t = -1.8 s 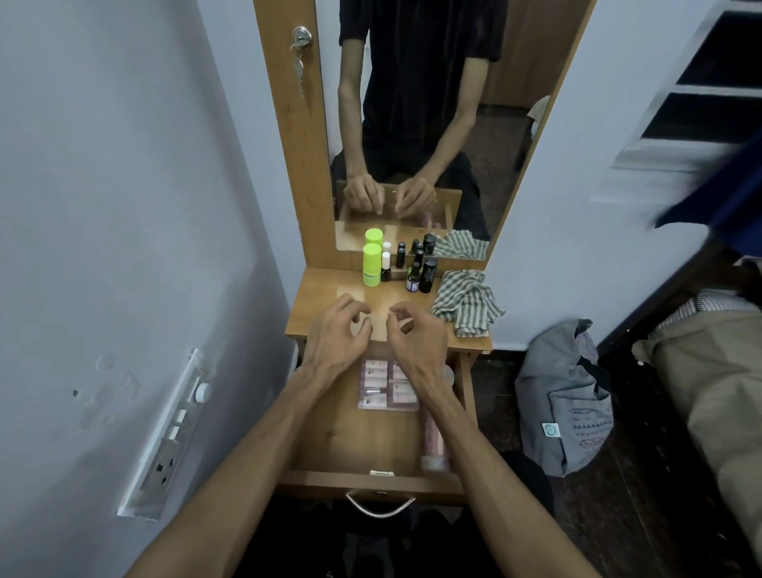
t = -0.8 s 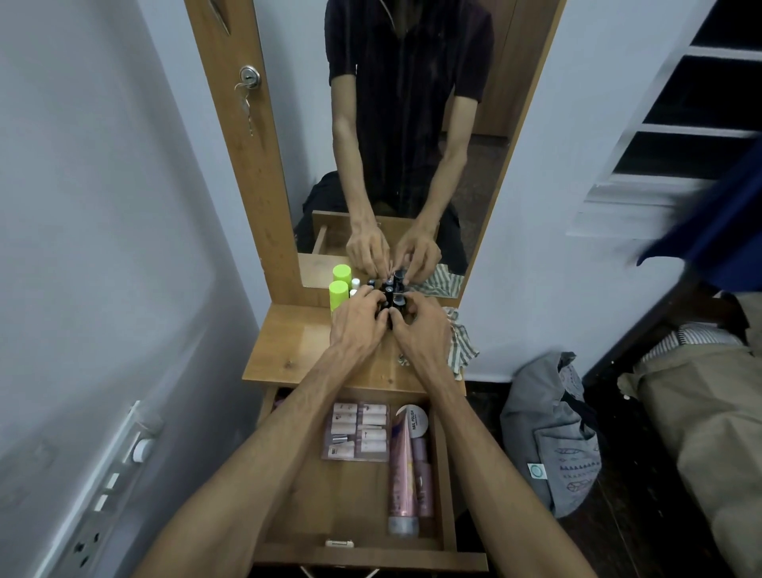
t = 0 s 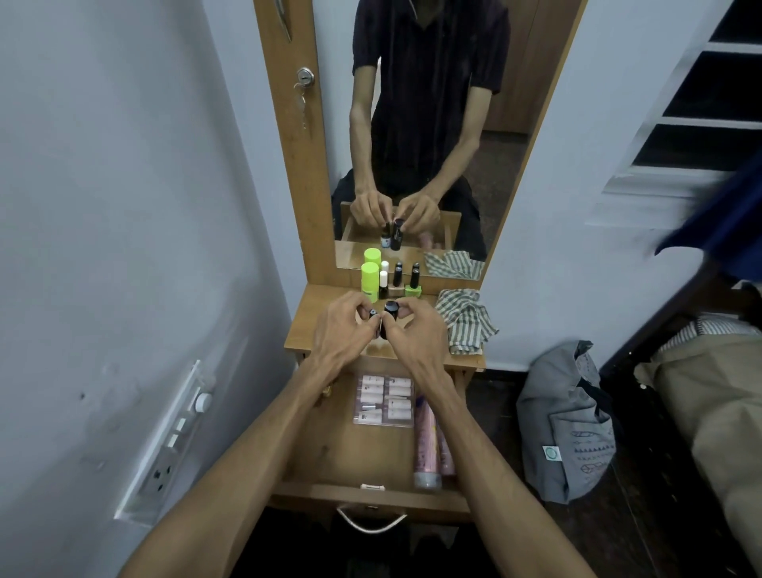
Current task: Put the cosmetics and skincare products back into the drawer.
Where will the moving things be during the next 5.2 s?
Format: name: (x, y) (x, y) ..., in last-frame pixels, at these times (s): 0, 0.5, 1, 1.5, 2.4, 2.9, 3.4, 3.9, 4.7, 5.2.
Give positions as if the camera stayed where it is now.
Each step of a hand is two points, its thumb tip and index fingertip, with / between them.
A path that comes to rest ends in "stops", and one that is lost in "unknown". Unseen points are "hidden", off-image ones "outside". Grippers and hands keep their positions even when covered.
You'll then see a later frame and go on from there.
green nail polish with black cap: (413, 286) (413, 286) (413, 286) (413, 286) (413, 286) (413, 286) (415, 280) (417, 283) (389, 339) (333, 404)
brown nail polish with black cap: (396, 285) (396, 285) (396, 285) (396, 285) (396, 285) (396, 285) (400, 278) (404, 281) (375, 334) (321, 400)
black cylindrical bottle: (389, 318) (344, 375) (324, 402) stops
small dark glass bottle with label: (374, 318) (329, 384) (312, 405) stops
left hand: (376, 319)/(368, 319) (325, 383)/(323, 382) (305, 412)/(297, 410) (312, 408)/(304, 405) (350, 344)/(347, 344) (397, 270)/(392, 266) (404, 271)/(397, 266) (409, 279)/(402, 274) (382, 326)/(376, 321) (322, 394)/(320, 388)
right hand: (385, 312)/(393, 305) (340, 375)/(346, 367) (323, 411)/(325, 403) (322, 399)/(325, 387) (360, 347)/(359, 345) (416, 285)/(419, 279) (413, 274)/(420, 270) (419, 275)/(425, 275) (387, 323)/(394, 321) (330, 395)/(336, 389)

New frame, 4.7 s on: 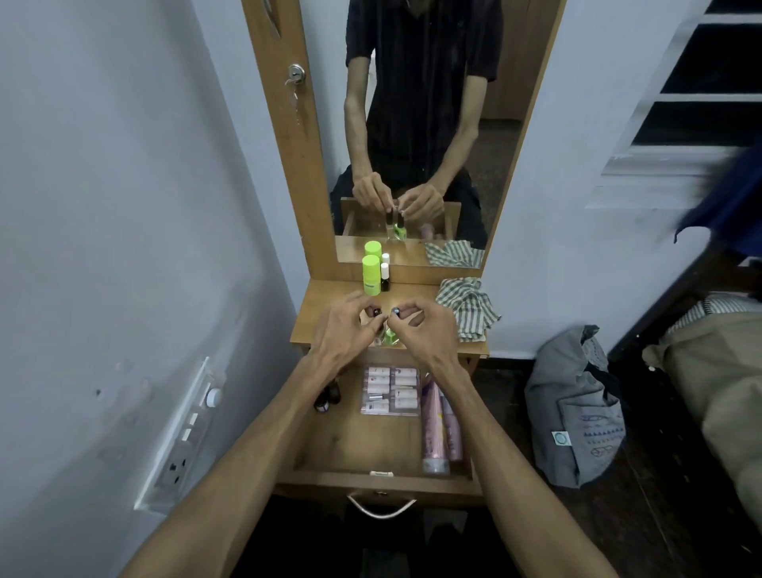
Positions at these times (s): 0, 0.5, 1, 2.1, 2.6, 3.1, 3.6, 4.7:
lime green bottle: (371, 275) (371, 275) (371, 275) (371, 275) (371, 275) (372, 273) (371, 271) (347, 378)
small dark bottle with white cap: (385, 277) (385, 277) (385, 277) (385, 277) (385, 277) (385, 277) (387, 271) (362, 364)
green nail polish with black cap: (392, 329) (340, 394) (325, 427) (327, 417) stops
brown nail polish with black cap: (377, 325) (328, 391) (313, 425) (316, 418) stops
left hand: (383, 317)/(377, 312) (328, 385)/(325, 379) (313, 416)/(309, 410) (320, 414)/(307, 403) (347, 332)/(346, 329) (372, 269)/(366, 257) (379, 269)/(367, 257) (351, 376)/(344, 362)
right hand: (389, 313)/(395, 311) (335, 385)/(341, 380) (316, 421)/(321, 412) (327, 410)/(329, 396) (364, 335)/(363, 335) (382, 273)/(386, 271) (382, 270)/(383, 262) (358, 363)/(357, 354)

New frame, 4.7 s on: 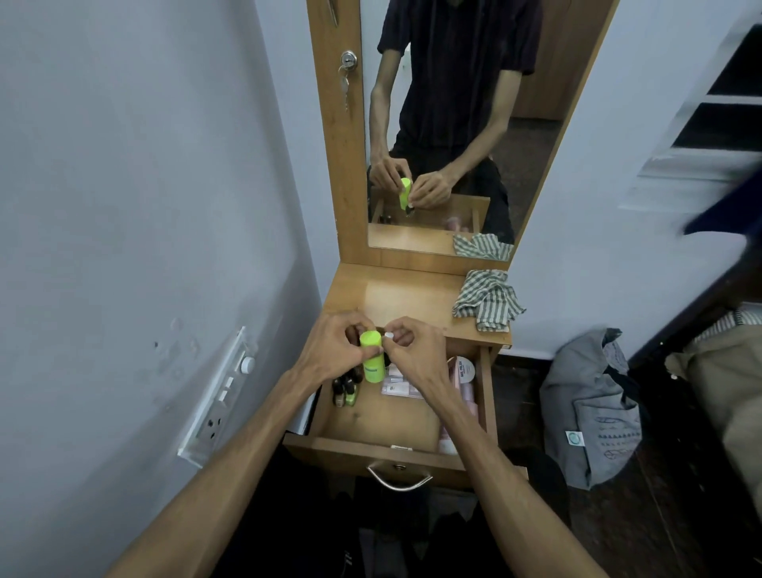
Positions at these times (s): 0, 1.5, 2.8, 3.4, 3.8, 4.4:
lime green bottle: (373, 356) (335, 403) (335, 404) (334, 404) (337, 412) (337, 412)
small dark bottle with white cap: (388, 344) (353, 380) (348, 388) (347, 388) (350, 394) (350, 394)
left hand: (379, 353)/(373, 339) (345, 412)/(334, 398) (342, 412)/(339, 392) (346, 412)/(339, 388) (351, 394)/(348, 387) (327, 424)/(329, 422)
right hand: (386, 342)/(385, 333) (356, 378)/(355, 375) (355, 398)/(352, 389) (361, 401)/(357, 389) (377, 402)/(374, 402) (444, 435)/(442, 433)

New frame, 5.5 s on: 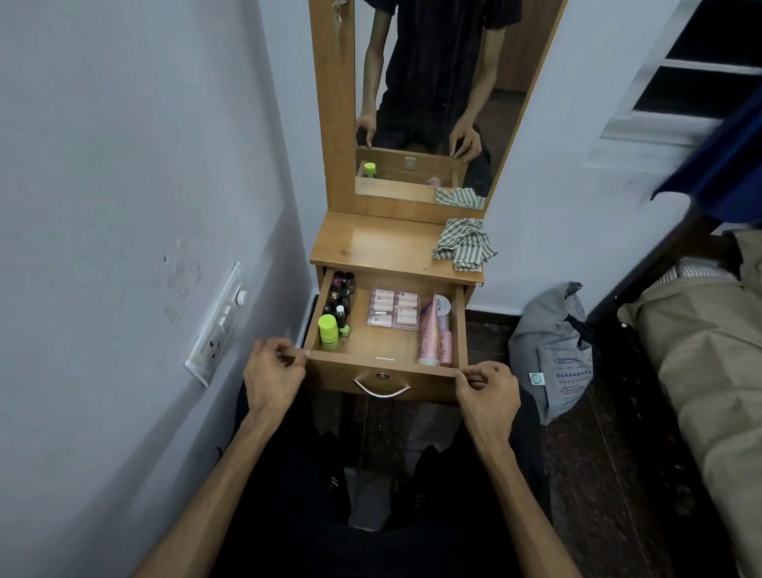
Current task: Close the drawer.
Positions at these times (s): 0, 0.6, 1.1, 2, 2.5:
wooden drawer: (387, 337) (388, 315) (391, 303) (394, 288) (394, 287)
left hand: (309, 353)/(292, 347) (318, 324)/(295, 315) (321, 302)/(312, 312) (339, 290)/(322, 271) (348, 292)/(334, 275)
right hand: (455, 375)/(458, 375) (456, 347)/(459, 346) (457, 325)/(461, 325) (453, 290)/(460, 291) (438, 302)/(454, 292)

